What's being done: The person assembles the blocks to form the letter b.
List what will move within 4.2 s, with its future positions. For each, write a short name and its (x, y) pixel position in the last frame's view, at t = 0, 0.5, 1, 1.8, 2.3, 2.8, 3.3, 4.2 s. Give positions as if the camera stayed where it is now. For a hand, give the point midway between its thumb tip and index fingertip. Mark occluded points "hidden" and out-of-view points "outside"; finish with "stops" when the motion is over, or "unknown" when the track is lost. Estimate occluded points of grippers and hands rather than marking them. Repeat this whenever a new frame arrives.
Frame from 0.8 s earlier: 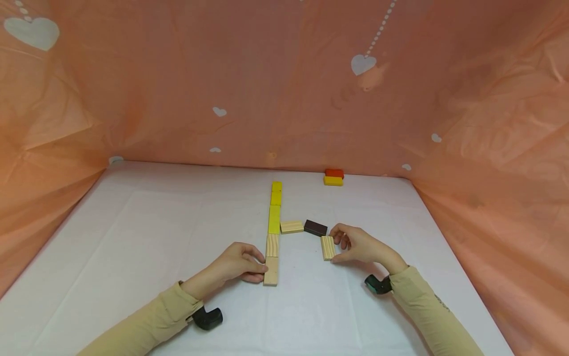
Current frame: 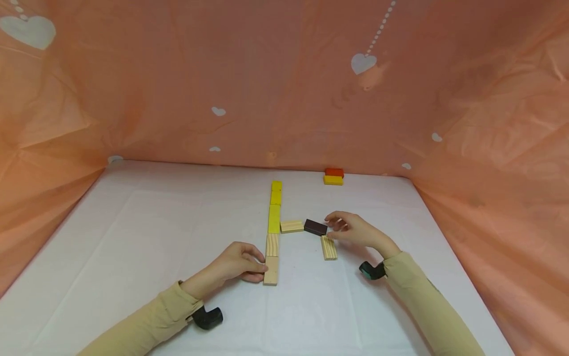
right hand: (323, 230) (314, 229) (313, 230) (313, 230) (320, 236) (322, 239) (326, 225) (344, 176)

